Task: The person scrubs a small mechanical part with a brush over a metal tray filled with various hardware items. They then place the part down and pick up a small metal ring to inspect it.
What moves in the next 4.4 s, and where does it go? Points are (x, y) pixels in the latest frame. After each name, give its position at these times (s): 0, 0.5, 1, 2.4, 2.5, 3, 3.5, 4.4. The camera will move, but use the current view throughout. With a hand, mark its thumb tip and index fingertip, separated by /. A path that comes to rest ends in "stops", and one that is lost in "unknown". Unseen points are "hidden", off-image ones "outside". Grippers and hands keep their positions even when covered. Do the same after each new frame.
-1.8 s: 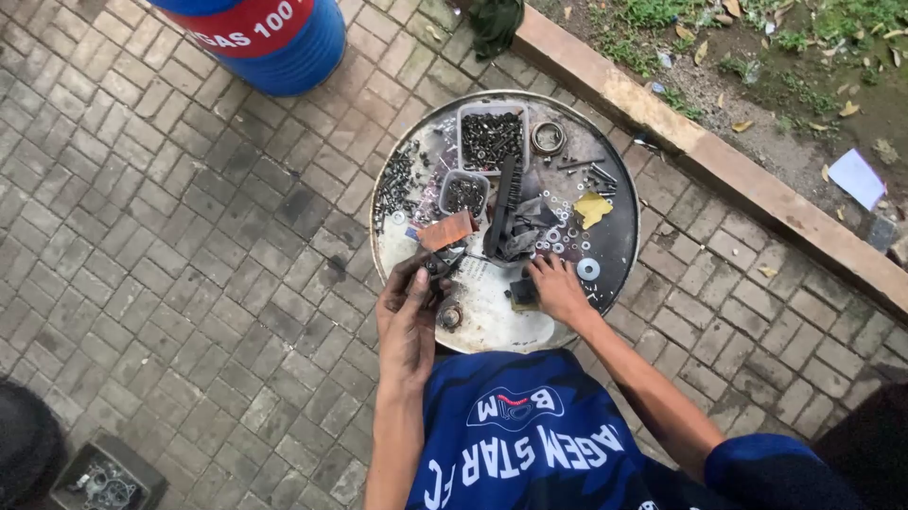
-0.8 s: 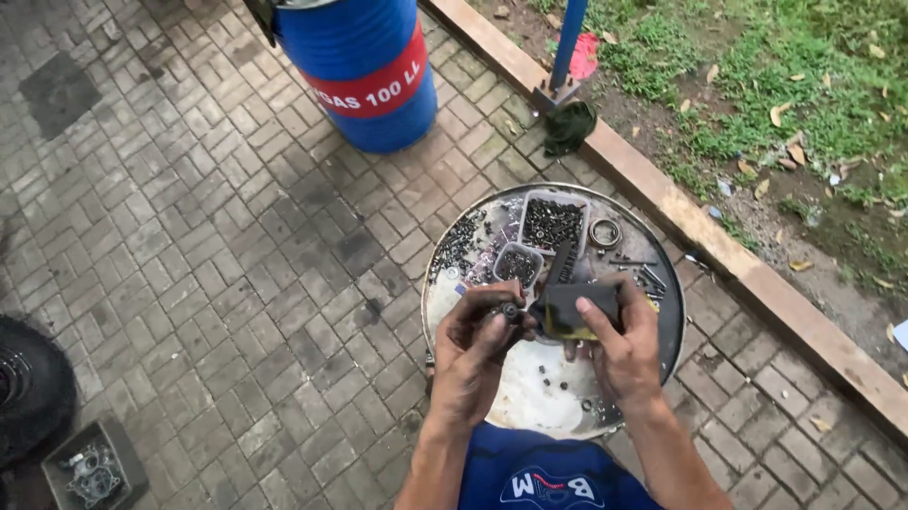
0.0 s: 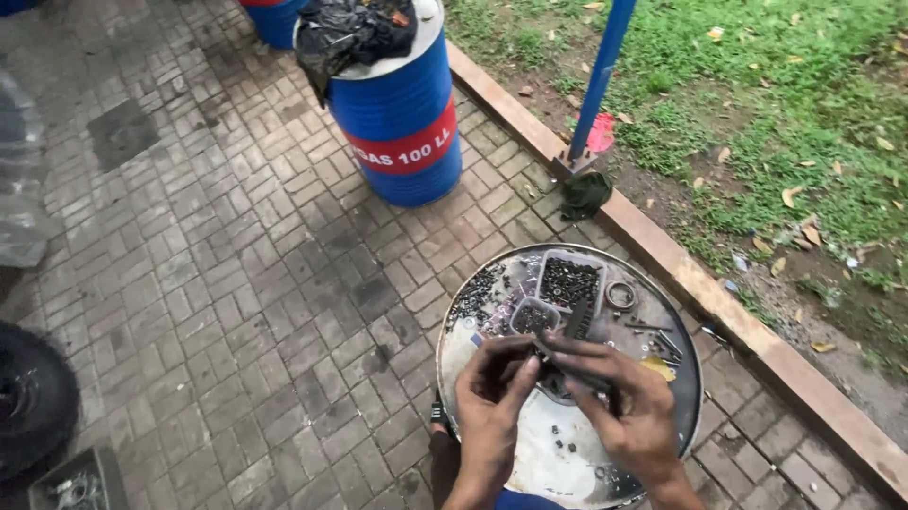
dark gray sandpaper with yellow backing: (579, 370) (525, 368) (447, 346) (471, 306) (481, 311) (510, 338) (515, 329) (524, 350)
small dark cylindrical mechanical part: (536, 357) (511, 348) (443, 332) (477, 302) (486, 301) (509, 322) (494, 315) (514, 323)
left hand: (538, 364)/(530, 347) (513, 362)/(505, 346) (442, 337)/(444, 324) (474, 301)/(477, 293) (479, 303)/(482, 293) (505, 329)/(506, 319) (492, 315)/(496, 308) (508, 325)/(511, 323)
right hand: (564, 384)/(561, 355) (511, 372)/(511, 348) (428, 381)/(425, 343) (458, 313)/(470, 287) (461, 322)/(473, 295) (473, 370)/(505, 322) (512, 341)/(525, 309) (504, 368)/(518, 333)

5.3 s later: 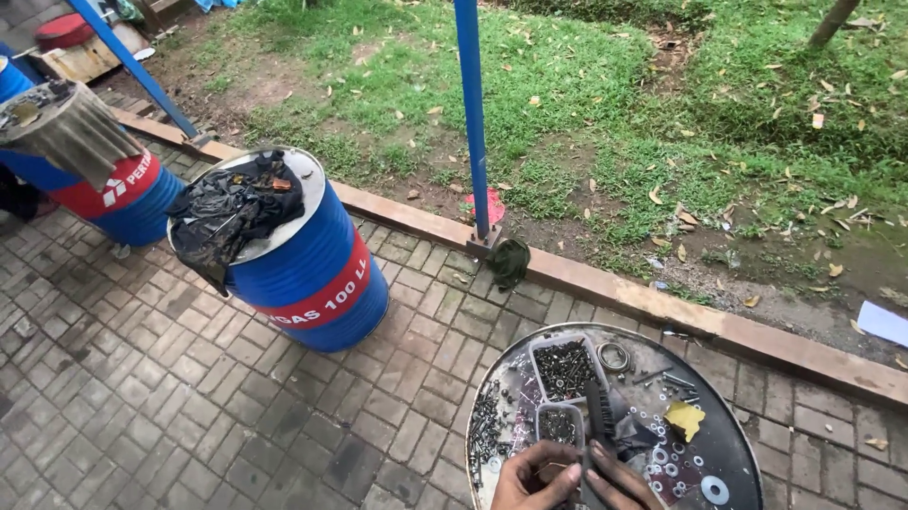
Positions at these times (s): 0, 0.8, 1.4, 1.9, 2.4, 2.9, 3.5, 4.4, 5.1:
dark gray sandpaper with yellow backing: (593, 479) (590, 472) (614, 459) (590, 496) (597, 475) (585, 486) (585, 486) (562, 492) (617, 496)
small dark cylindrical mechanical part: (577, 465) (564, 456) (553, 449) (560, 460) (569, 458) (562, 454) (556, 456) (548, 456) (577, 490)
left hand: (580, 469)/(584, 462) (583, 480)/(589, 470) (558, 450)/(554, 435) (566, 471)/(565, 453) (581, 468)/(578, 452) (573, 461)/(574, 446) (562, 462)/(561, 452) (556, 461)/(552, 449) (583, 487)/(581, 473)
right hand: outside/(581, 474) (605, 492)/(586, 472) (618, 464)/(614, 446) outside/(573, 482) (587, 482)/(583, 466) (598, 508)/(580, 477) (562, 509)/(574, 480) outside/(552, 485) outside/(608, 495)

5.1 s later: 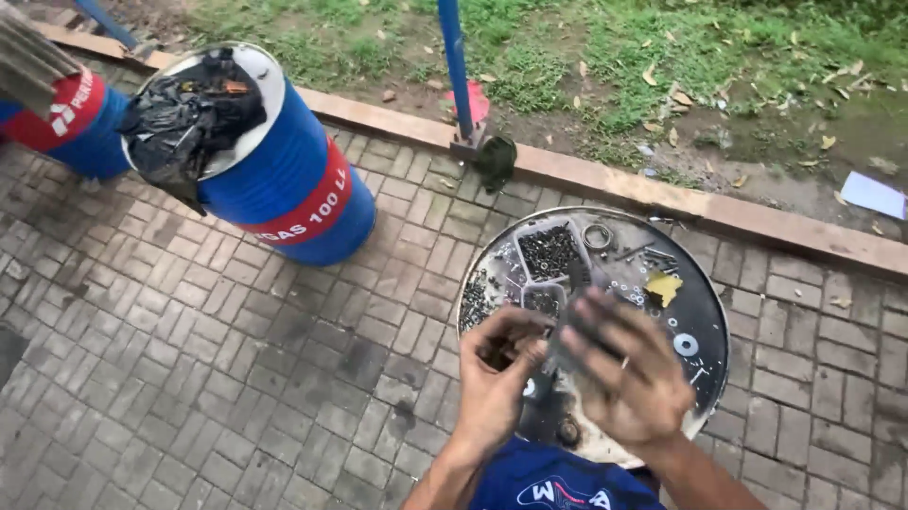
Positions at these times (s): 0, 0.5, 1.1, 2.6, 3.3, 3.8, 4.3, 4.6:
dark gray sandpaper with yellow backing: (582, 340) (656, 369) (743, 374) (762, 338) (745, 319) (742, 363) (729, 417) (733, 427)
small dark cylindrical mechanical part: (546, 340) (619, 343) (701, 359) (708, 382) (700, 382) (689, 375) (684, 384) (692, 393)
left hand: (551, 337)/(550, 327) (624, 345)/(622, 334) (715, 364)/(698, 349) (712, 387)/(691, 368) (701, 384)/(681, 366) (692, 380)/(682, 369) (693, 386)/(687, 379) (701, 396)/(695, 391)
right hand: (559, 377)/(573, 339) (708, 390)/(682, 331) (741, 403)/(729, 382) (784, 393)/(745, 356) (750, 350)/(731, 331) (750, 416)/(730, 366) (697, 429)/(713, 401) (725, 447)/(723, 422)

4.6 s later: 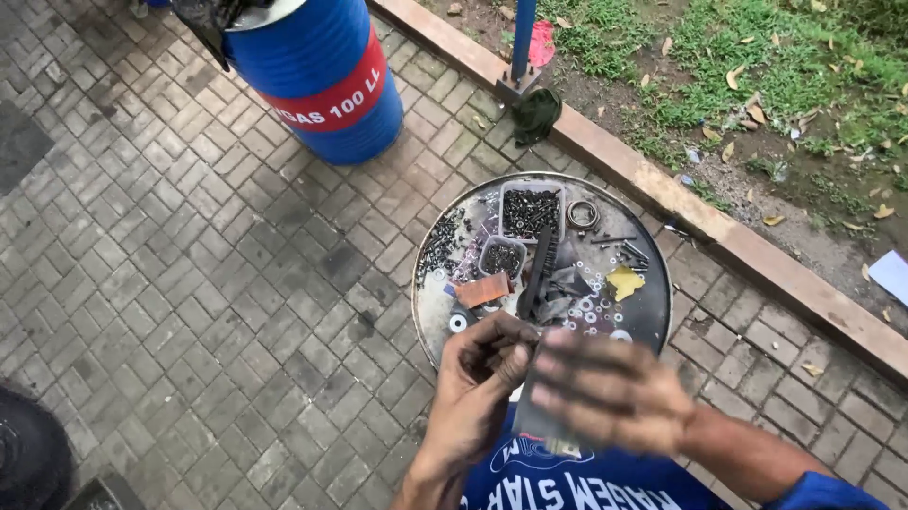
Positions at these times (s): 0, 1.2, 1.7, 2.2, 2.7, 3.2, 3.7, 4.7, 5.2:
dark gray sandpaper with yellow backing: (553, 390) (561, 369) (565, 319) (556, 377) (553, 390) (561, 353) (551, 380) (587, 343) (572, 383)
left hand: (531, 351)/(535, 348) (521, 343)/(521, 339) (511, 356)/(517, 347) (512, 344)/(517, 340) (522, 350)/(523, 337) (524, 337)/(527, 325) (517, 334)/(526, 326) (514, 346)/(516, 326) (538, 357)/(533, 338)
right hand: (542, 405)/(543, 380) (548, 390)/(540, 364) (580, 382)/(564, 320) (533, 382)/(538, 365) (527, 395)/(535, 365) (535, 363)/(546, 349) (533, 383)/(539, 356) (590, 384)/(574, 342) (550, 396)/(557, 369)

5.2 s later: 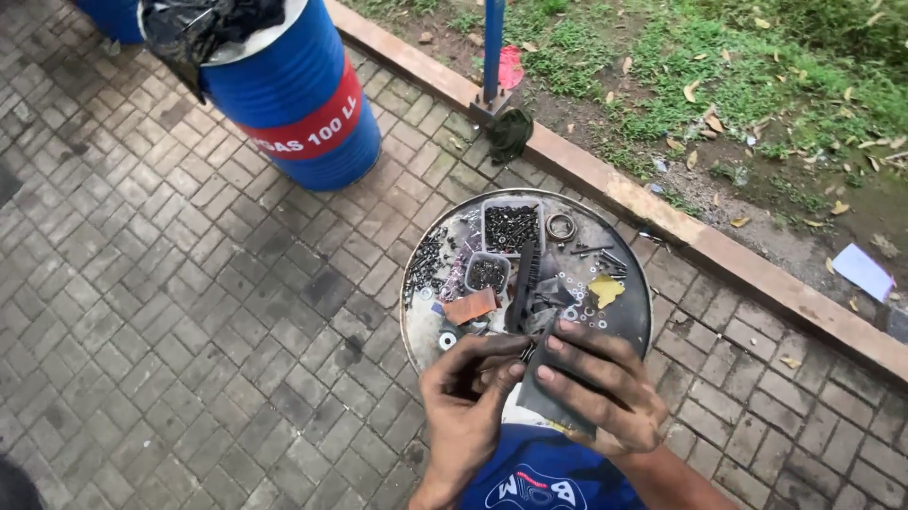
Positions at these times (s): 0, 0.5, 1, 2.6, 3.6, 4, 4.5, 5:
dark gray sandpaper with yellow backing: (559, 382) (571, 397) (581, 405) (620, 411) (647, 304) (530, 358) (497, 355) (502, 354)
small dark cylindrical mechanical part: (526, 354) (535, 368) (539, 386) (559, 397) (540, 386) (469, 349) (408, 301) (420, 308)
left hand: (526, 361)/(519, 344) (531, 380)/(522, 358) (549, 386)/(549, 364) (552, 394)/(552, 388) (532, 391)/(536, 377) (464, 353)/(469, 342) (424, 291)/(424, 286) (431, 304)/(426, 303)
right hand: (539, 397)/(544, 370) (543, 415)/(552, 392) (543, 423)/(561, 396) (601, 459)/(598, 400) (627, 309)/(629, 298) (532, 359)/(546, 337) (508, 357)/(521, 352) (517, 377)/(525, 379)

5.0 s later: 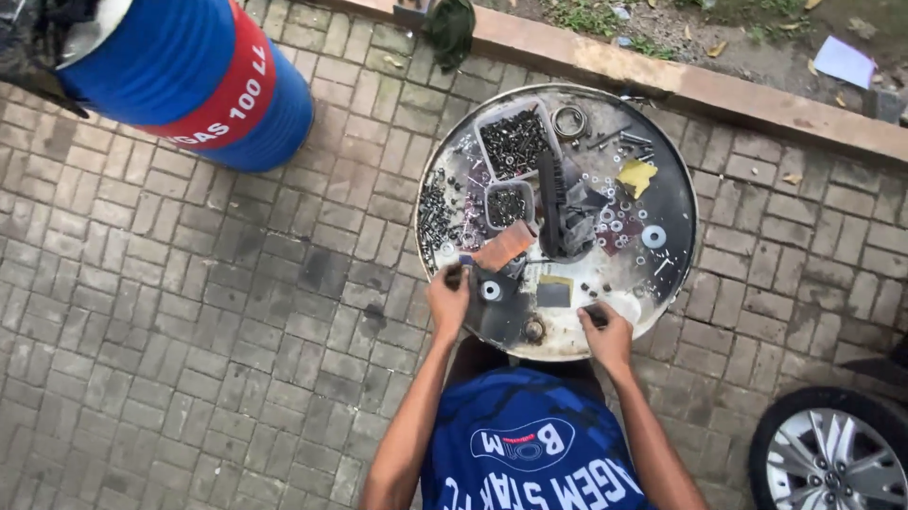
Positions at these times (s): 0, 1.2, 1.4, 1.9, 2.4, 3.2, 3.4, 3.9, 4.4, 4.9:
small dark cylindrical mechanical part: (454, 276) (541, 304) (565, 304) (576, 306) (570, 286) (586, 254) (573, 256) (611, 294) (620, 305) (627, 305)
small metal ring: hidden (602, 293) (599, 293) (590, 282) (581, 268) (595, 252) (602, 251) (628, 284) (633, 295) (635, 291)
left hand: (465, 268)/(458, 268) (563, 314)/(549, 297) (585, 308)/(581, 289) (593, 299)/(591, 293) (586, 277)/(586, 270) (585, 258)/(579, 246) (579, 265)/(569, 247) (619, 310)/(611, 281) (625, 328)/(611, 292) (631, 327)/(616, 295)
right hand: (580, 309)/(586, 308) (597, 288)/(602, 283) (597, 285)/(598, 283) (595, 275)/(590, 270) (588, 262)/(581, 260) (600, 253)/(593, 242) (617, 268)/(624, 226) (639, 290)/(642, 266) (645, 313)/(655, 298) (648, 311)/(657, 297)

